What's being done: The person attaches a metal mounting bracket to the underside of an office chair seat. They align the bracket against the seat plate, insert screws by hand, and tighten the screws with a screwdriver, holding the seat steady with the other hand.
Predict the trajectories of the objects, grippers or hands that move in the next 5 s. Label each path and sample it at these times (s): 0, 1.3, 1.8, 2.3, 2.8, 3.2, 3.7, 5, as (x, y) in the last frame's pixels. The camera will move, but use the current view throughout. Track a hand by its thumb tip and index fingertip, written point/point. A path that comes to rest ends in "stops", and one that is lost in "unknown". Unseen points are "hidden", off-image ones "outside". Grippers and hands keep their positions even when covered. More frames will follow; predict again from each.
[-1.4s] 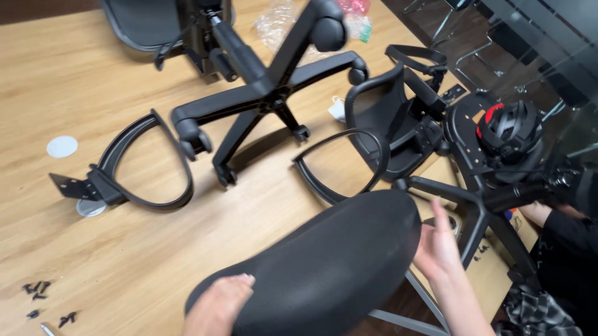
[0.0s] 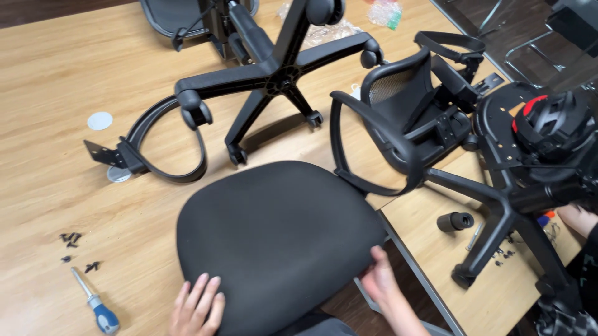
black office chair seat: (278, 245) (278, 220) (295, 210) (289, 204) (282, 192) (278, 187) (262, 199) (238, 200)
black loop armrest with metal bracket: (154, 145) (154, 145) (154, 145) (154, 145) (154, 145) (154, 145) (154, 145) (142, 164)
left hand: (218, 298)/(218, 294) (195, 243)/(178, 223) (202, 199)/(208, 202) (206, 190)/(211, 202) (205, 176)/(201, 195) (203, 172)/(200, 188) (181, 185)/(182, 199) (142, 188)/(116, 176)
right hand: (374, 246)/(362, 239) (374, 154)/(375, 143) (352, 142)/(366, 142) (304, 169)/(317, 160) (285, 304)/(296, 287) (194, 231)/(199, 207) (186, 194)/(182, 159) (177, 184)/(182, 157)

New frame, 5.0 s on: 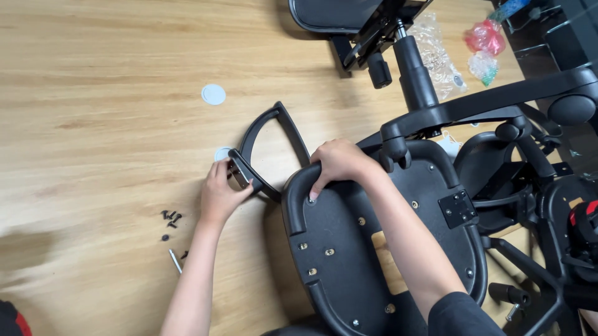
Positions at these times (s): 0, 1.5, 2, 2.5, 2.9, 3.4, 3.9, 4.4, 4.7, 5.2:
black office chair seat: (385, 241) (397, 251) (406, 256) (410, 258) (416, 259) (416, 258) (407, 253) (402, 252) (393, 250) (388, 249)
black loop armrest with metal bracket: (264, 159) (304, 276) (309, 283) (303, 278) (306, 284) (304, 289) (301, 281) (299, 284) (291, 280) (285, 276)
left hand: (252, 181)/(230, 161) (345, 298)/(323, 250) (351, 303)/(335, 266) (332, 293)/(293, 307) (335, 286)/(314, 277) (333, 296)/(318, 279) (326, 295)/(319, 275) (319, 291)/(318, 277) (315, 293)/(312, 276) (308, 287)/(303, 272)
right hand: (317, 200)/(319, 170) (330, 210)/(341, 177) (338, 218)/(349, 184) (338, 221)/(343, 187) (341, 225)/(343, 188) (342, 223)/(347, 187) (340, 219)/(349, 186) (336, 212)/(332, 178) (327, 214)/(326, 173) (320, 208)/(326, 173)

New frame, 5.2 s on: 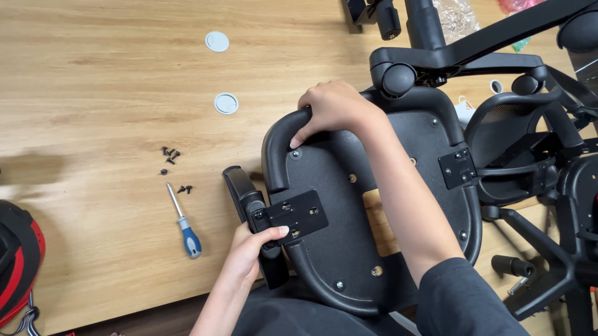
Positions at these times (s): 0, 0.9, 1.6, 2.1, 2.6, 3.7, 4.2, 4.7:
black loop armrest with metal bracket: (263, 222) (259, 224) (258, 226) (254, 230) (247, 235) (245, 232) (253, 227) (258, 224)
left hand: (282, 232)/(281, 219) (284, 232)/(282, 215) (281, 234)/(282, 222) (280, 235)/(281, 222) (281, 240)/(279, 226) (279, 243)/(278, 227) (280, 241)/(279, 227) (286, 237)/(285, 224)
right hand: (296, 149)/(307, 116) (290, 150)/(297, 117) (259, 128)/(292, 125) (214, 153)/(232, 139) (181, 178)/(180, 174) (183, 191)/(185, 178) (263, 108)/(270, 108) (279, 104)/(289, 108)

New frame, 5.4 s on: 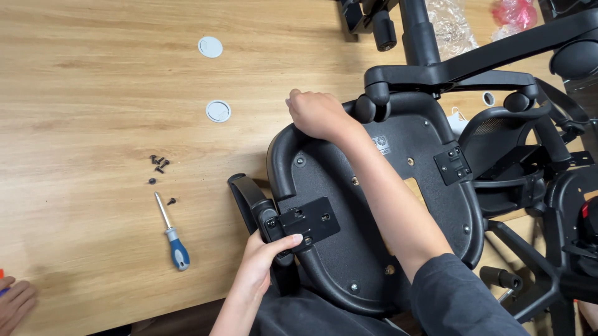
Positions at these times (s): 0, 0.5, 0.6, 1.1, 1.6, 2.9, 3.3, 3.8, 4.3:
left hand: (297, 239)/(292, 223) (295, 232)/(291, 222) (295, 231)/(291, 223) (288, 232)/(284, 223) (263, 235)/(278, 221) (275, 237)/(286, 224) (276, 235)/(290, 223) (275, 240)/(286, 223) (278, 240)/(288, 222)
right hand: (290, 103)/(299, 106) (287, 103)/(297, 108) (286, 104)/(297, 108) (287, 103)/(298, 108) (287, 103)/(297, 108) (320, 160)/(321, 155) (338, 218)/(338, 206) (336, 214)/(335, 200) (332, 221)/(325, 208)

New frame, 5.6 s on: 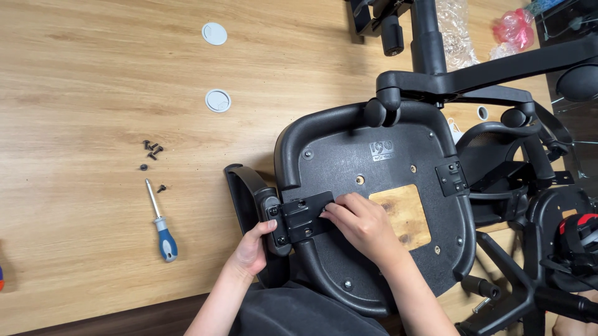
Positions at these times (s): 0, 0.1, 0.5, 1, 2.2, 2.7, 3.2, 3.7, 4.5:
black loop armrest with metal bracket: (271, 221) (271, 221) (271, 219) (271, 219) (271, 220) (272, 226) (274, 235) (281, 224) (274, 220)
small black screw: (143, 167) (143, 167) (143, 167) (143, 167) (143, 167) (143, 167) hidden hidden (303, 184)
left hand: (274, 222)/(287, 216) (274, 221)/(287, 216) (274, 218)/(288, 215) (274, 217)/(289, 212) (275, 215)/(290, 212) (282, 218)/(296, 215) (292, 217)/(303, 212) (293, 216)/(301, 210) (273, 211)/(291, 207)
right hand: (325, 214)/(331, 206) (323, 215)/(331, 208) (328, 216)/(330, 205) (324, 216)/(337, 208) (327, 216)/(330, 208) (201, 183)/(214, 174) (145, 172)/(132, 171) (127, 158)/(133, 155) (314, 194)/(305, 183)

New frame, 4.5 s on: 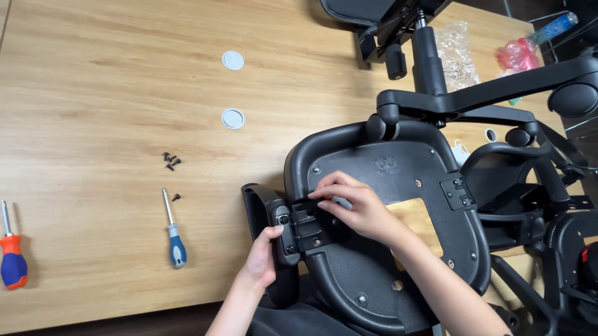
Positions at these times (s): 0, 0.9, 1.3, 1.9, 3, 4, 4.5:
small black screw: (310, 199) (305, 209) (305, 211) (309, 215) hidden hidden (305, 210)
right hand: (320, 208)/(313, 198) (321, 220)/(308, 211) (321, 222)/(308, 213) (316, 218)/(314, 210) (308, 216)/(312, 210) (309, 217)/(311, 202) (314, 216)/(310, 205)

